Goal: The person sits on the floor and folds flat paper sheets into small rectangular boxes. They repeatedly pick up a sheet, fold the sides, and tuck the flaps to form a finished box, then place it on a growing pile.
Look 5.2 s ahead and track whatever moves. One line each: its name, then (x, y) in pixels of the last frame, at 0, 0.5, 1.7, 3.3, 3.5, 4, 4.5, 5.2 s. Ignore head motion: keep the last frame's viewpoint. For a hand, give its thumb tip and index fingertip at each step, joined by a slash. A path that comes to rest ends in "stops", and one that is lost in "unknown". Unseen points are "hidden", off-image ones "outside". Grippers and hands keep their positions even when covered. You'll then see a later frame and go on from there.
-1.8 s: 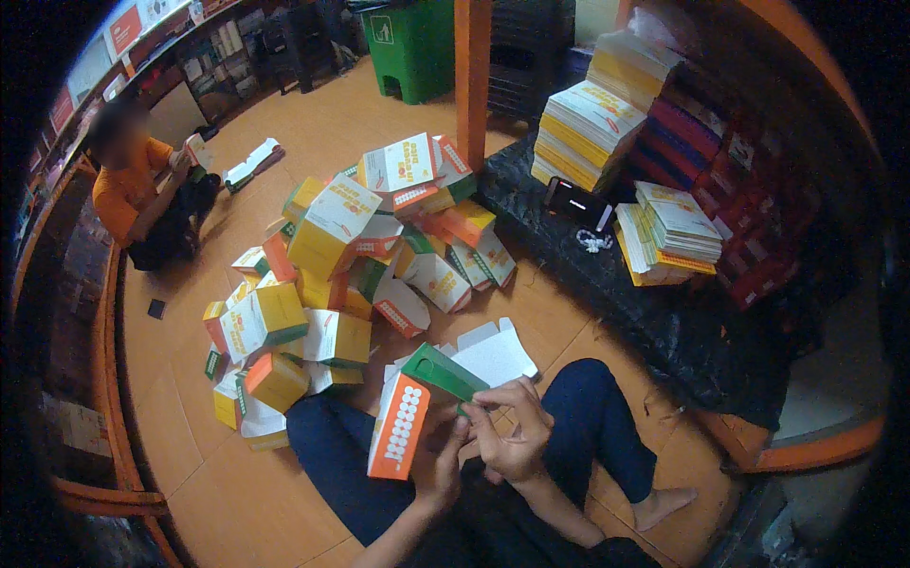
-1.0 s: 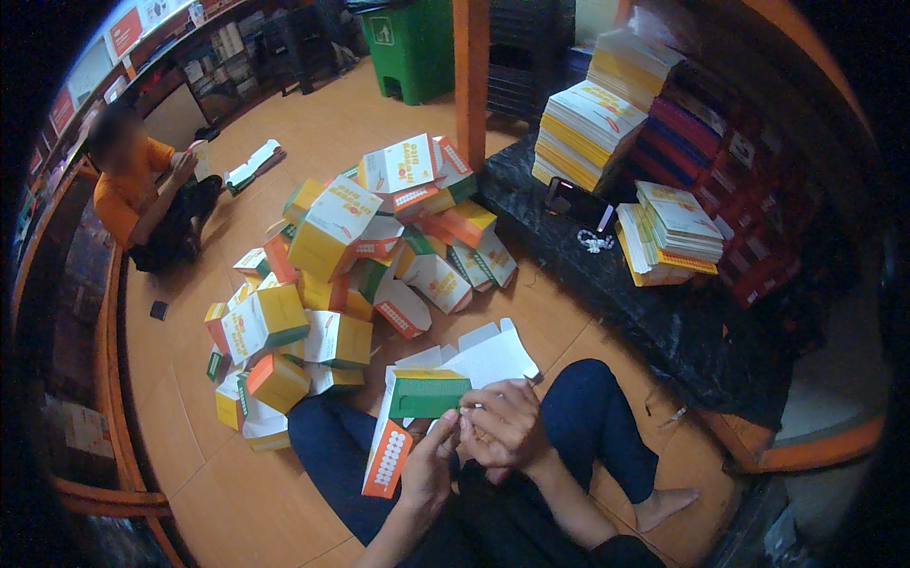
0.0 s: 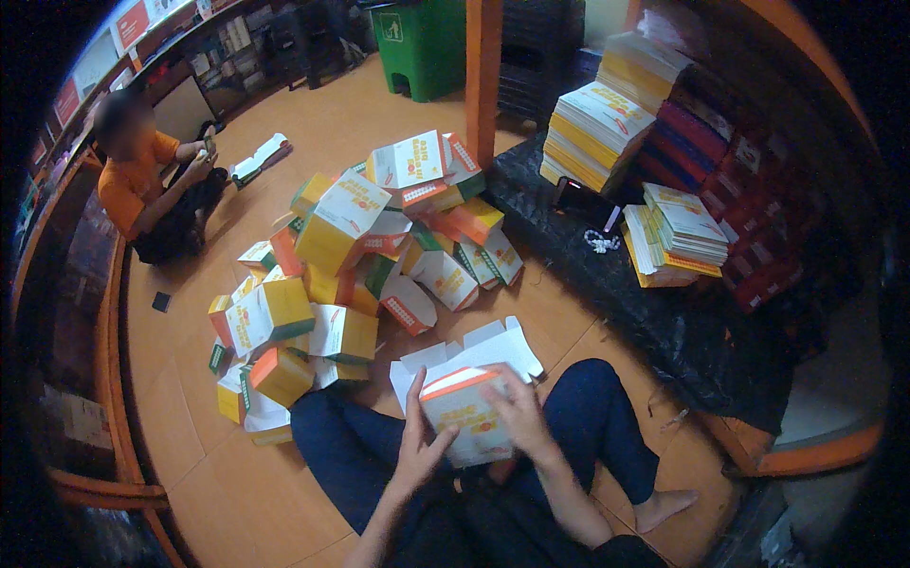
yellow and white paper box: (466, 416) (445, 434) (354, 395) (278, 434) stops
yellow and white paper box: (476, 352) (476, 352) (476, 352) (464, 366) (478, 387) (473, 442) (514, 444) (414, 400)
left hand: (452, 421)/(438, 384) (412, 402)/(416, 393) (356, 422)/(312, 393) (410, 394)/(410, 369) (390, 408)/(386, 377) (388, 438)/(388, 415) (401, 427)/(392, 403) (412, 425)/(396, 402)
right hand: (480, 389)/(477, 376) (464, 423)/(461, 404) (421, 402)/(414, 372) (430, 426)/(426, 412) (408, 442)/(406, 419) (449, 408)/(441, 390) (439, 424)/(425, 407) (441, 434)/(436, 410)

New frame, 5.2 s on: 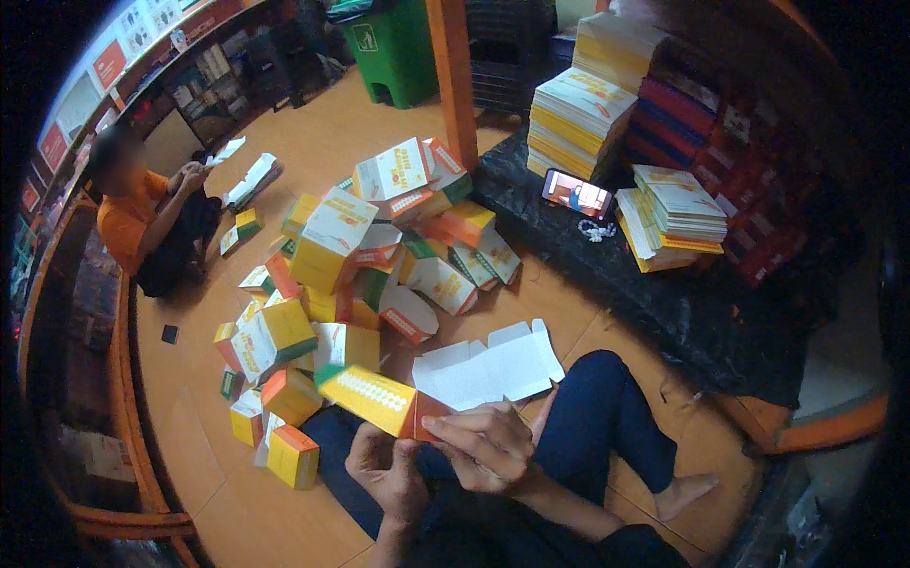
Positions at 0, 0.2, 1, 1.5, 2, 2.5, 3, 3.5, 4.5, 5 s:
yellow and white paper box: (405, 415) (405, 401) (378, 403) (398, 400) (427, 385) (425, 387) (404, 405) (409, 394) (356, 409) (378, 372)
left hand: (411, 438)/(395, 416) (417, 441)/(410, 431) (426, 431)/(405, 409) (485, 481)/(422, 382) (499, 463)/(468, 402) (462, 436)/(453, 425) (427, 425)/(426, 412) (447, 422)/(444, 408) (392, 413)/(363, 397) (469, 430)/(457, 424)
right hand: (441, 444)/(433, 421) (438, 446)/(441, 431) (434, 432)/(410, 395) (439, 428)/(428, 382) (475, 398)/(479, 370) (476, 394)/(482, 379) (458, 424)/(442, 406) (456, 413)/(462, 406) (448, 423)/(459, 398) (475, 397)/(472, 385)

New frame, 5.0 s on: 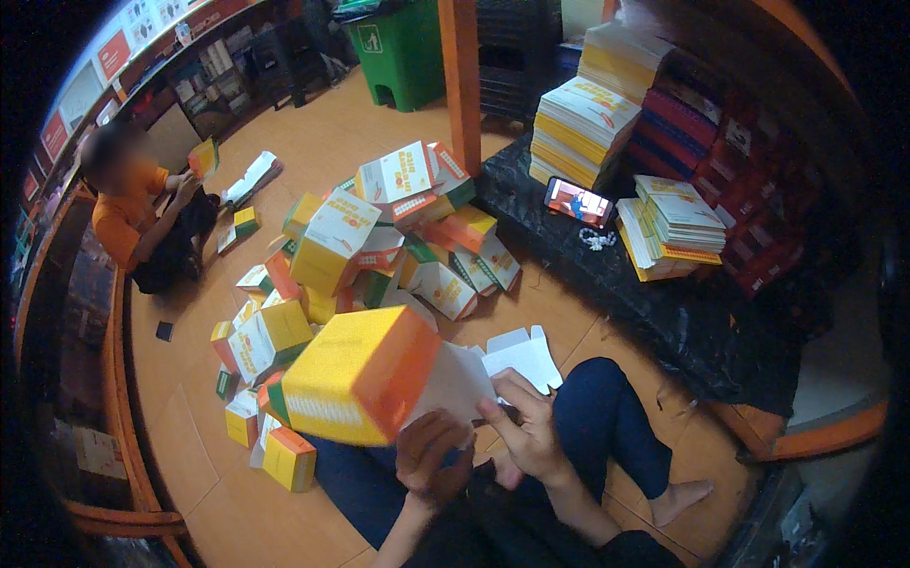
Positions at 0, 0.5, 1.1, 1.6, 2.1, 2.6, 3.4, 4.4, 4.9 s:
yellow and white paper box: (381, 376) (368, 411) (383, 410) (414, 412) (425, 398) (438, 447) (409, 402) (357, 443) (353, 432)
left hand: (471, 435)/(460, 429) (437, 429)/(436, 425) (443, 423)/(448, 421) (417, 417)/(425, 402) (426, 411)/(432, 399) (421, 428)/(412, 428) (422, 436)/(418, 427) (409, 440)/(380, 430) (418, 451)/(401, 439)
right hand: (480, 402)/(475, 390) (453, 434)/(447, 415) (464, 421)/(461, 414) (469, 426)/(464, 390) (469, 420)/(458, 401) (462, 432)/(464, 419) (438, 436)/(425, 417) (449, 443)/(456, 426) (442, 452)/(443, 437)

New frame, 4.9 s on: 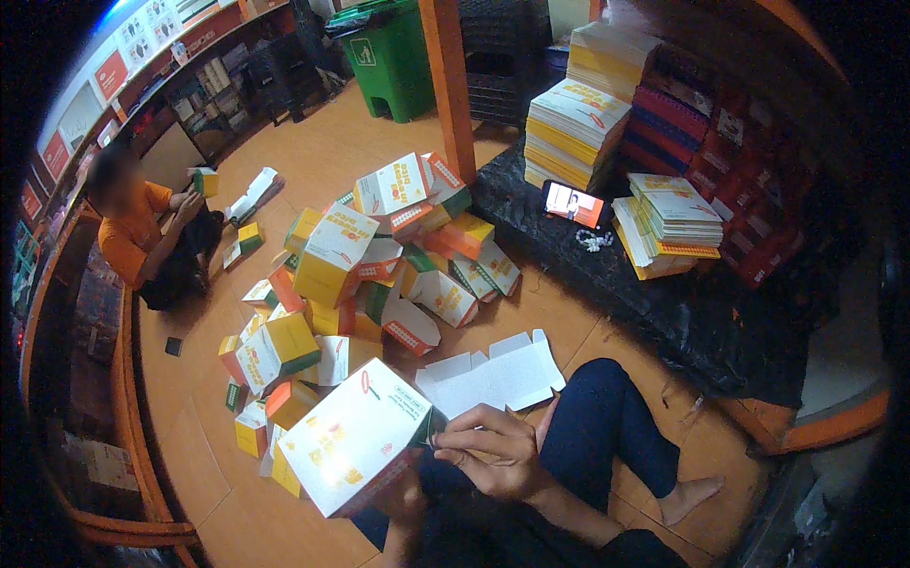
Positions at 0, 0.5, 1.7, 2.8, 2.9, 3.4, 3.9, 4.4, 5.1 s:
yellow and white paper box: (355, 437) (354, 437) (402, 479) (399, 432) (404, 429) (409, 394) (485, 421) (451, 454) (451, 454)
left hand: (420, 456)/(403, 445) (416, 452)/(412, 443) (400, 454)/(386, 442) (437, 445)/(430, 430) (435, 444)/(428, 428) (435, 448)/(437, 440) (462, 455)/(442, 417) (398, 426)/(400, 419) (414, 442)/(421, 433)
right hand: (440, 455)/(440, 440) (438, 448)/(439, 434) (444, 426)/(443, 411) (448, 444)/(446, 438) (451, 448)/(445, 437) (482, 427)/(474, 398) (491, 397)/(488, 385) (462, 437)/(458, 421) (462, 435)/(451, 407)

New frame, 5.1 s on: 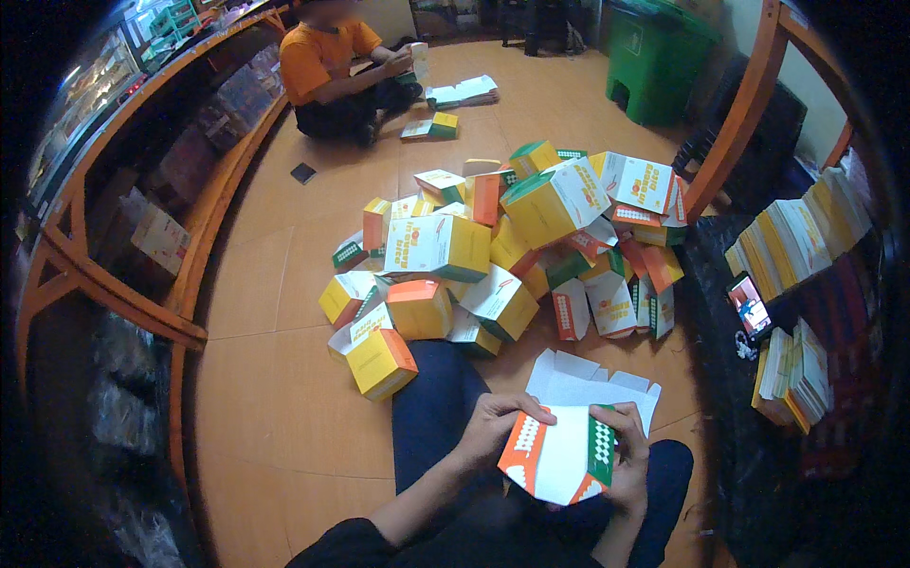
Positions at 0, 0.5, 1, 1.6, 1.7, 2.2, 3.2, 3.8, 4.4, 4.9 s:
yellow and white paper box: (560, 452) (417, 329) (375, 345) stops
yellow and white paper box: (594, 389) (594, 389) (594, 389) (597, 401) (600, 400) (604, 400) (615, 397) (606, 441) (648, 474) (650, 411)
left hand: (541, 423)/(553, 418) (409, 351)/(382, 335) (355, 358)/(325, 350) (506, 391)/(510, 379) (534, 390)/(543, 384) (513, 374)/(525, 384) (522, 371)/(532, 382) (494, 384)/(500, 386) (521, 389)/(523, 382) (537, 385)/(532, 370)
right hand: (584, 442)/(598, 414) (562, 390)/(570, 373) (523, 392)/(559, 375) (541, 390)/(555, 385) (551, 390)/(555, 389) (519, 394)/(549, 380) (550, 387)/(559, 385) (533, 398)/(544, 372) (540, 401)/(546, 389) (558, 403)/(579, 382)

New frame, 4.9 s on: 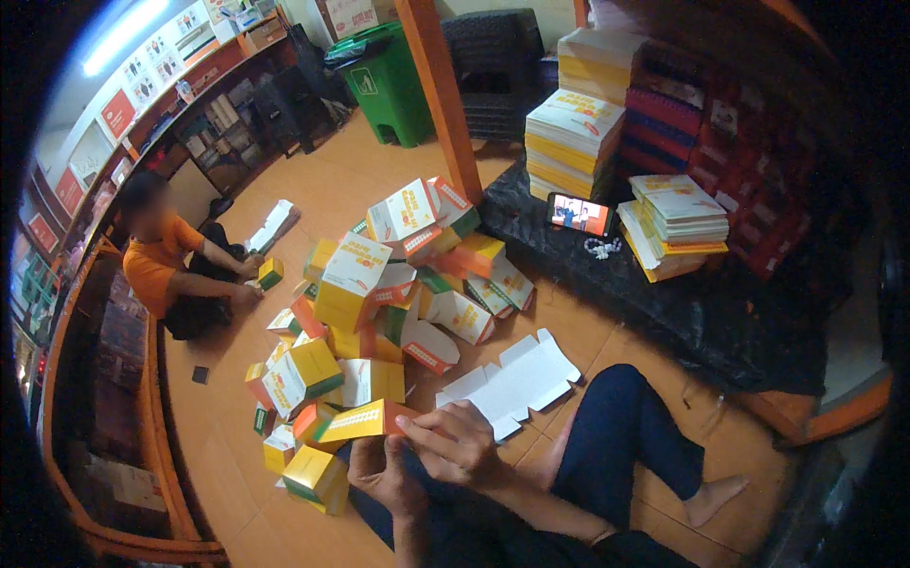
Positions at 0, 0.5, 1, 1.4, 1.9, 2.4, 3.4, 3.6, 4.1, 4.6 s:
yellow and white paper box: (377, 423) (387, 421) (369, 433) (372, 428) (383, 408) (384, 431) (399, 415) (397, 415) (405, 414) (389, 410)
left hand: (392, 434)/(386, 425) (407, 447)/(407, 438) (395, 439)/(385, 428) (486, 468)/(419, 412) (439, 437)/(427, 430) (412, 432)/(401, 417) (429, 440)/(423, 425) (427, 440)/(420, 424) (430, 436)/(422, 421) (404, 429)/(391, 410)
right hand: (411, 438)/(400, 416) (423, 443)/(429, 431) (420, 450)/(402, 417) (440, 422)/(436, 387) (452, 403)/(460, 402) (435, 434)/(427, 420) (443, 424)/(450, 421) (443, 427)/(450, 422) (443, 426)/(449, 419) (420, 454)/(413, 421)

